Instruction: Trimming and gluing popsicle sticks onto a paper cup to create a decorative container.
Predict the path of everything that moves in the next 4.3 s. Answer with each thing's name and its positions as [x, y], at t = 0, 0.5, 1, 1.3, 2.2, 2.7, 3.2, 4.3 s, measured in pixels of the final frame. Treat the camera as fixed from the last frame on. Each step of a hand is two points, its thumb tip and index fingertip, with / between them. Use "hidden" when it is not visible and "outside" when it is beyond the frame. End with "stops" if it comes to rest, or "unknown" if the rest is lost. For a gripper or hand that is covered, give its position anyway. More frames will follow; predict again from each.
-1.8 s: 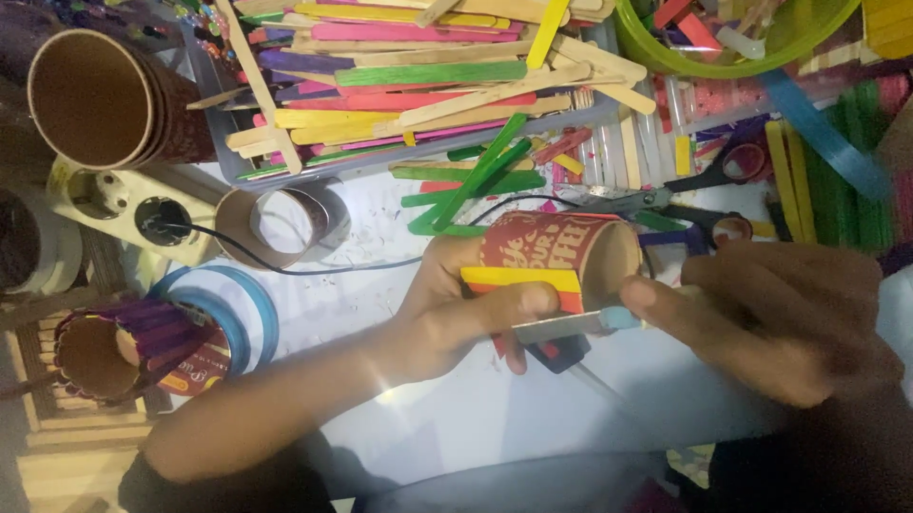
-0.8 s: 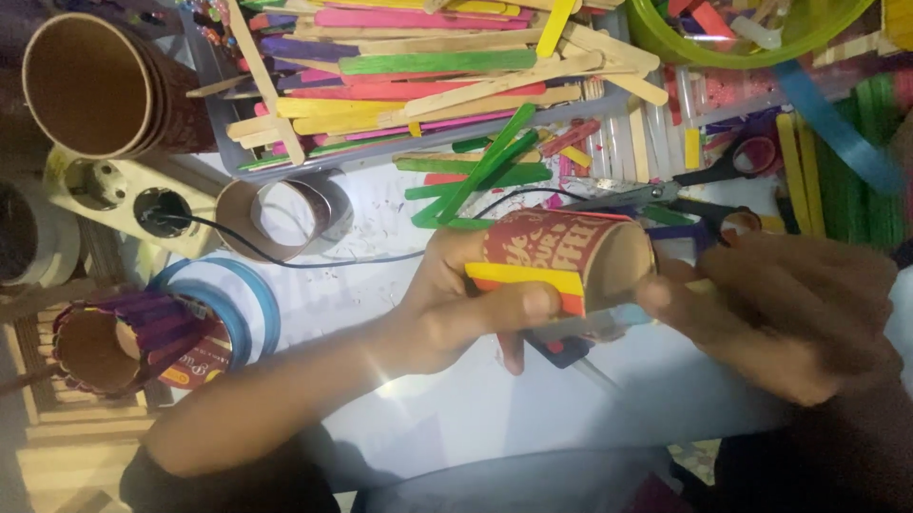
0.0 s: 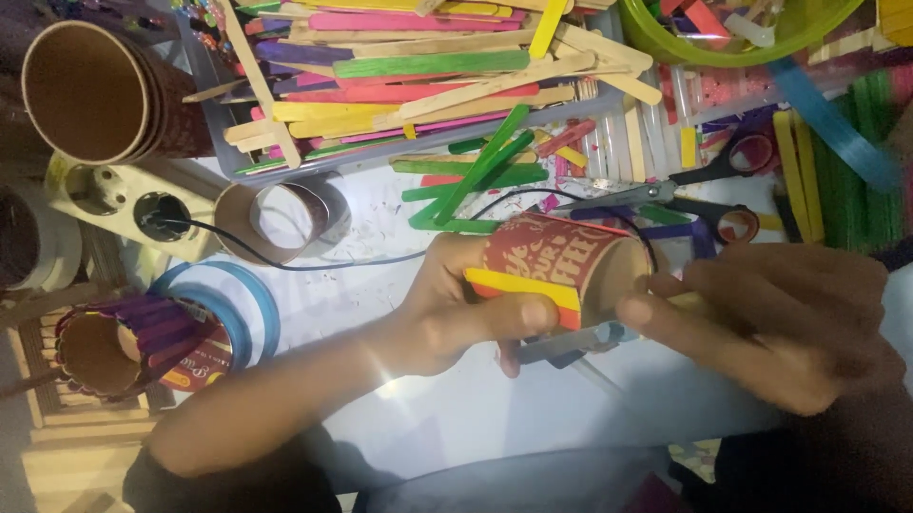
paper cup with red and yellow sticks: [562, 275] [561, 294] [556, 284] [562, 301] [524, 211] [529, 214] [543, 244] [565, 289]
utility knife: [663, 313] [690, 304] [660, 323] [697, 313] [767, 228] [664, 242] [662, 279] [660, 326]
left hand: [547, 316]/[579, 283] [536, 338]/[573, 301] [540, 334]/[580, 296] [543, 354]/[581, 312] [545, 256]/[555, 222] [544, 256]/[555, 222] [548, 292]/[562, 262] [548, 345]/[581, 310]
right hand: [671, 322]/[624, 292] [681, 328]/[672, 294] [679, 383]/[624, 308] [695, 350]/[654, 318] [730, 221]/[751, 193] [635, 256]/[641, 226] [655, 275]/[626, 283] [651, 379]/[610, 320]

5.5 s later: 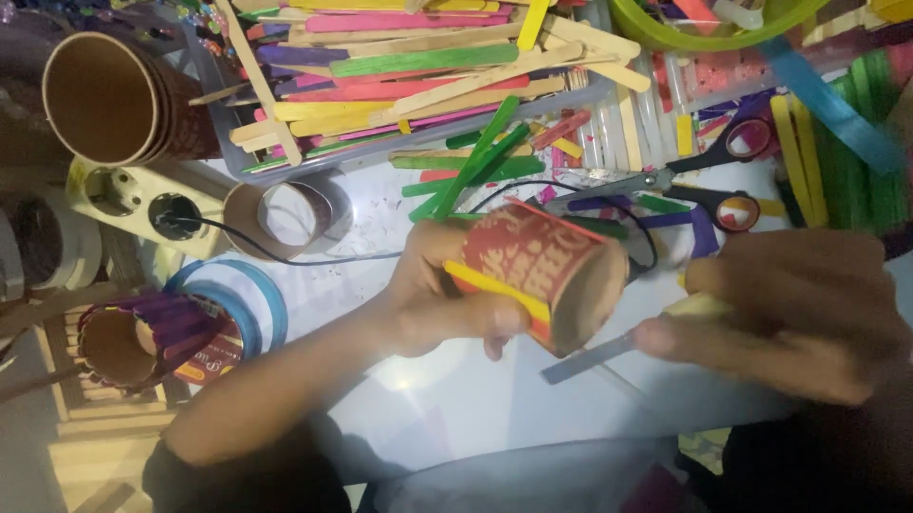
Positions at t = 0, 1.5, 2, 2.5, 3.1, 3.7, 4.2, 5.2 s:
paper cup with red and yellow sticks: [539, 276] [488, 153] [526, 217] [559, 238] [433, 172] [425, 171] [410, 171] [421, 181]
utility knife: [682, 313] [714, 150] [669, 202] [671, 200] [673, 197] [652, 228] [646, 236] [653, 201]
black and red scissors: [673, 178] [673, 178] [673, 178] [673, 178] [673, 178] [673, 178] [673, 178] [689, 240]
left hand: [518, 322]/[546, 296] [503, 216]/[490, 136] [523, 286]/[520, 242] [566, 321]/[574, 220] [480, 244]/[420, 61] [503, 234]/[402, 45] [478, 228]/[388, 40] [482, 251]/[410, 47]
right hand: [682, 326]/[643, 318] [683, 173]/[670, 99] [620, 245]/[635, 161] [586, 295]/[607, 251] [669, 250]/[672, 245] [731, 209]/[699, 158] [702, 255]/[701, 185] [749, 295]/[715, 192]

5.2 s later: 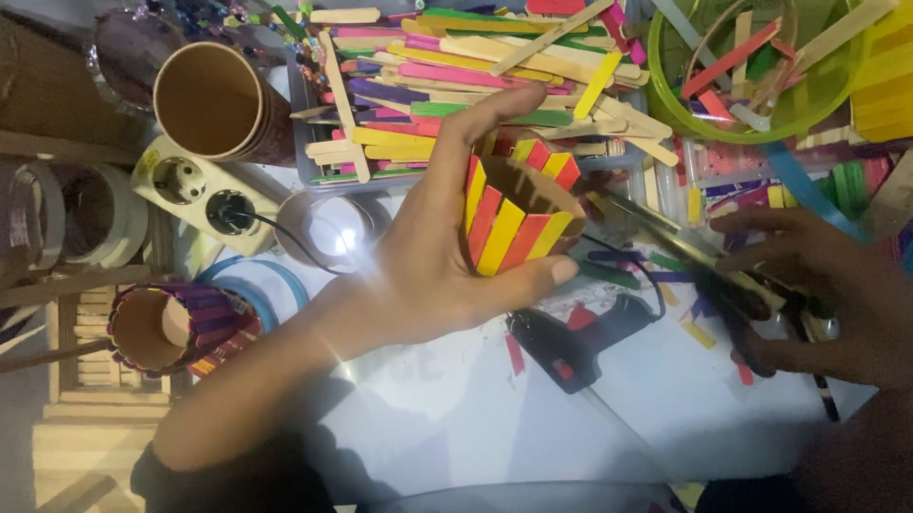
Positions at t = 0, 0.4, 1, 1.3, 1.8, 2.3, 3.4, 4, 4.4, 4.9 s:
paper cup with red and yellow sticks: [522, 205] [523, 205] [532, 218] [568, 249] [577, 255] [574, 252] stops
black and red scissors: [720, 285] [724, 293] [793, 322] [657, 303] [642, 304] stops
left hand: [568, 267]/[530, 101] [569, 267]/[526, 100] [578, 279]/[543, 112] [601, 312]/[596, 162] [614, 312]/[602, 171] [610, 307]/[602, 169] [606, 310]/[598, 169] stops
right hand: [747, 349]/[723, 255] [744, 389]/[712, 255] [729, 374]/[727, 243] [657, 387]/[680, 273] [662, 414]/[662, 288] [665, 409]/[660, 294] [660, 406]/[653, 297] [654, 406]/[653, 287] stops

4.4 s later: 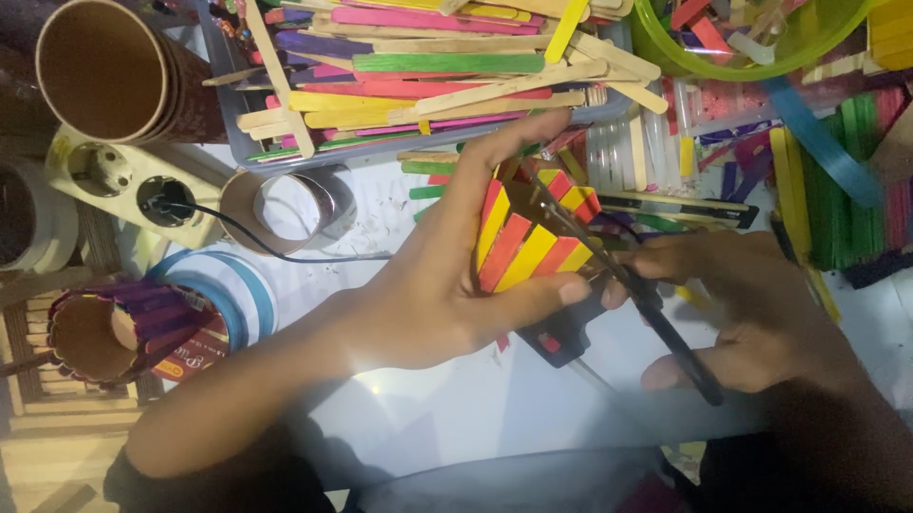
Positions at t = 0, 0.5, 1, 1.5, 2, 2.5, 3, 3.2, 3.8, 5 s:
black and red scissors: [628, 274] [625, 275] [623, 275] [620, 274] [617, 270] [619, 272] [733, 273] [710, 262] [655, 280] [648, 285]
left hand: [578, 296]/[561, 124] [576, 296]/[563, 129] [578, 295]/[564, 132] [576, 298]/[563, 131] [576, 293]/[562, 128] [574, 296]/[561, 124] [575, 290]/[553, 110] [579, 292]/[559, 108] [576, 299]/[553, 106] [575, 286]/[543, 103]
right hand: [645, 388]/[643, 258] [644, 390]/[640, 260] [643, 382]/[640, 260] [639, 383]/[637, 258] [636, 376]/[635, 260] [642, 379]/[635, 260] [664, 355]/[671, 276] [665, 354]/[674, 261] [653, 381]/[653, 264] [653, 388]/[640, 277]

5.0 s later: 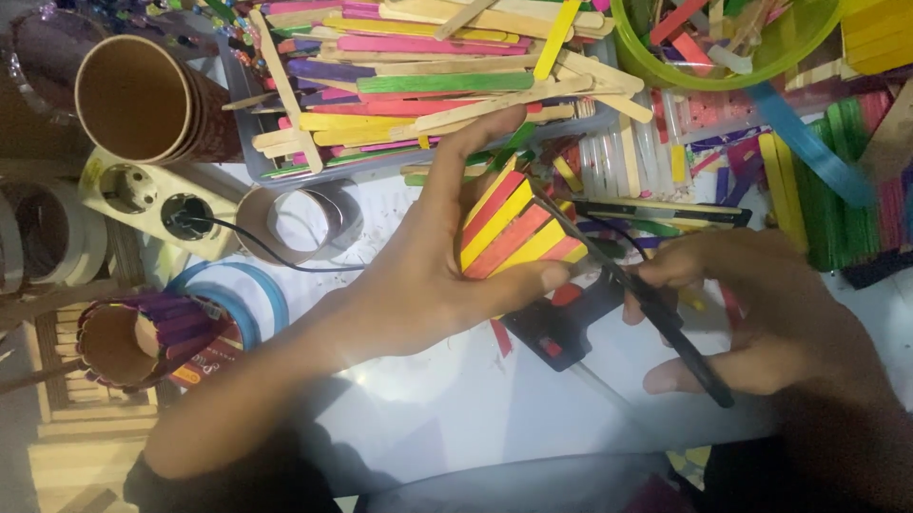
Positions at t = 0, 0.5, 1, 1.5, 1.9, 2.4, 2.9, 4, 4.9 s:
paper cup with red and yellow sticks: [519, 221] [521, 217] [514, 217] [496, 213] [535, 249] [606, 250] [608, 241] [587, 245] [601, 264]
black and red scissors: [635, 285] [633, 281] [699, 259] [684, 196] [690, 169] stops
left hand: [558, 282]/[525, 118] [560, 276]/[522, 119] [548, 263]/[514, 108] [494, 205]/[516, 158] [523, 234]/[553, 188] [582, 331]/[587, 197] [573, 305]/[572, 204] [594, 318]/[559, 136] [556, 298]/[602, 212]
right hand: [648, 387]/[631, 278] [644, 383]/[630, 274] [666, 321]/[673, 272] [721, 247]/[700, 206] [585, 312]/[641, 197] [597, 298]/[663, 210] [604, 289]/[684, 196] [587, 307]/[612, 267] [589, 301]/[646, 208]

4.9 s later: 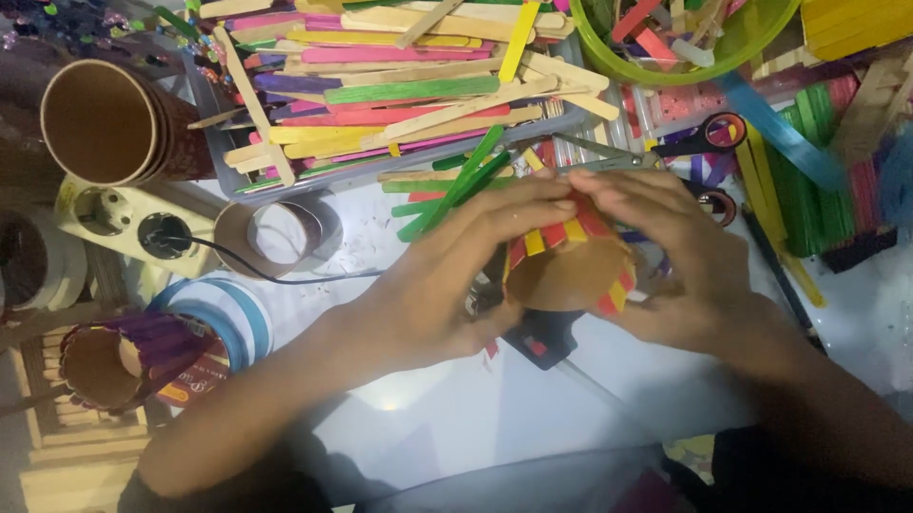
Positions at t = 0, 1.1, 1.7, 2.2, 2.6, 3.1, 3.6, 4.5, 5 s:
paper cup with red and yellow sticks: [568, 259] [589, 220] [565, 257] [548, 259] [551, 274] [555, 281] [548, 282] [420, 160] [412, 150]
black hot glue gun: [546, 338] [546, 338] [546, 338] [546, 338] [546, 338] [546, 338] [546, 338] [546, 338] [568, 370]
left hand: [527, 296]/[561, 209] [565, 313]/[575, 232] [576, 346]/[602, 273] [560, 350]/[555, 189] [563, 371]/[578, 231] [560, 364]/[561, 229] [555, 361]/[538, 198] [476, 251]/[367, 72] [442, 247]/[330, 58]
right hand: [562, 297]/[607, 202] [573, 300]/[662, 188] [594, 347]/[595, 194] [559, 323]/[590, 241] [562, 328]/[578, 241] [574, 340]/[592, 235] [594, 289]/[581, 245] [599, 325]/[537, 290] [594, 333]/[556, 305]

